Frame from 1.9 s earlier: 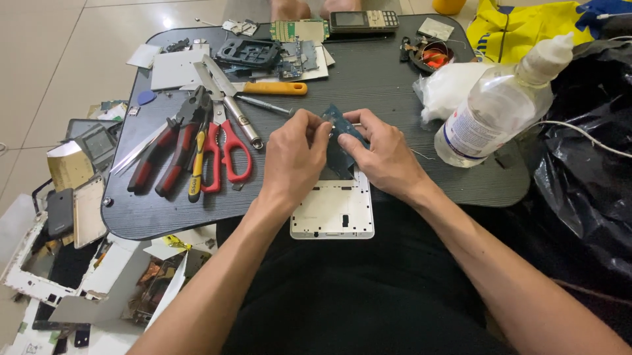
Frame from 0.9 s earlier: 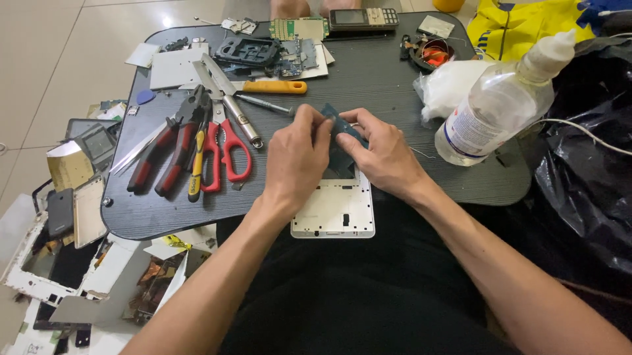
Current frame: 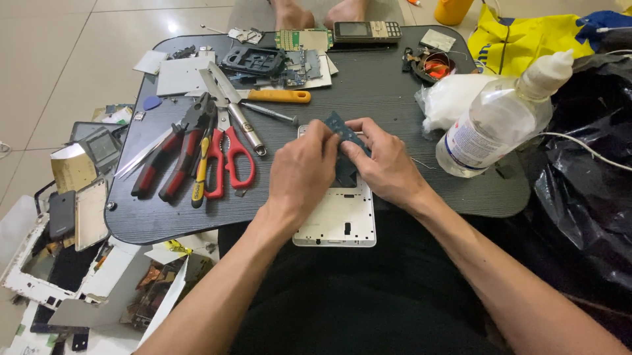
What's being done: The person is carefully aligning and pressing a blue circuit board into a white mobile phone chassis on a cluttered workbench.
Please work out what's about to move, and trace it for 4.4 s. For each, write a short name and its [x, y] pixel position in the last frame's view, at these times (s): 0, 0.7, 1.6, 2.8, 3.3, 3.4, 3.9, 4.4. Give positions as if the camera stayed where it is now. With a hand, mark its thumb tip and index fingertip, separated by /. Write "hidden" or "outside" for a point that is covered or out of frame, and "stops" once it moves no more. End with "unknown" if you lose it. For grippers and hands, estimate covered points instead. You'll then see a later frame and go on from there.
blue circuit board: [346, 136] [344, 140] [344, 141] [348, 154] stops

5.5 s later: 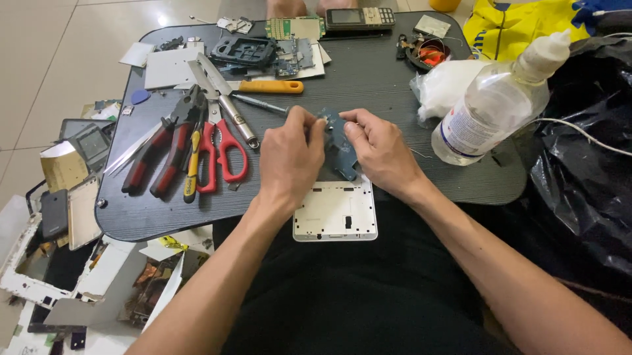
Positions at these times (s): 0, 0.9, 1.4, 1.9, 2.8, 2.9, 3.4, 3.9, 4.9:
blue circuit board: [340, 146] [351, 133] [350, 138] [346, 120] [349, 122] [350, 123] [355, 128] [355, 129] [352, 133]
left hand: [319, 125]/[317, 130] [295, 106]/[303, 110] [316, 121]/[318, 125] [308, 117]/[309, 121] [313, 120]/[317, 115] [316, 121]/[317, 117] [325, 124]/[326, 126] [325, 124]/[324, 125] [328, 131]/[325, 131]
right hand: [353, 125]/[338, 120] [359, 128]/[346, 107] [355, 134]/[343, 108] [364, 117]/[361, 101] [380, 98]/[370, 106] [381, 99]/[372, 107] [375, 100]/[368, 106] [378, 99]/[376, 96] [369, 100]/[373, 100]

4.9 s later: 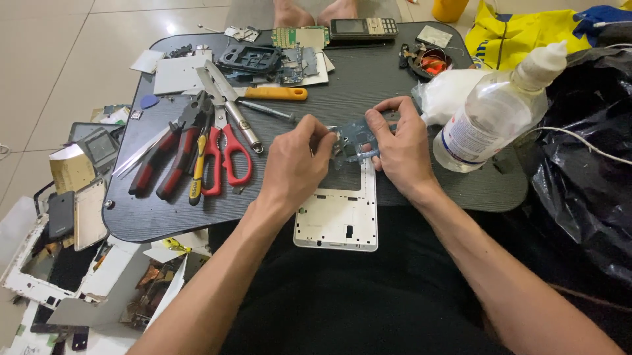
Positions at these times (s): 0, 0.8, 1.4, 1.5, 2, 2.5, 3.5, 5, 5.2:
left hand: [331, 138]/[328, 138] [330, 140]/[328, 140] [327, 134]/[325, 134] [335, 140]/[332, 139] [324, 125]/[322, 126] [324, 129]/[321, 131] stops
right hand: [371, 108]/[376, 108] [373, 110]/[376, 108] [371, 108]/[375, 106] [370, 107]/[374, 105] [362, 103]/[373, 102] [359, 111]/[374, 104] stops

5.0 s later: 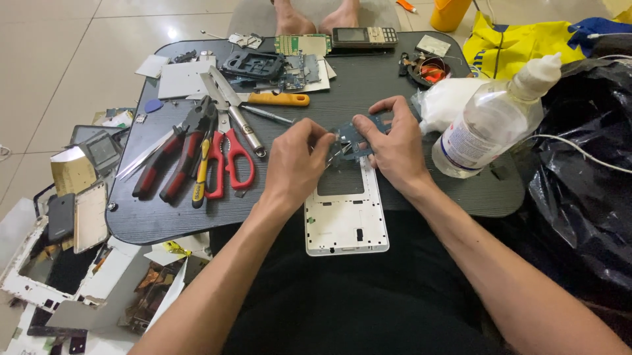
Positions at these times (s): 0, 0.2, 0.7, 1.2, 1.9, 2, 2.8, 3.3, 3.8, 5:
right hand: [359, 115]/[373, 111] [358, 117]/[372, 111] [358, 116]/[372, 111] [356, 115]/[371, 110] [362, 113]/[369, 112] [365, 110]/[366, 112] [361, 118]/[357, 119] stops

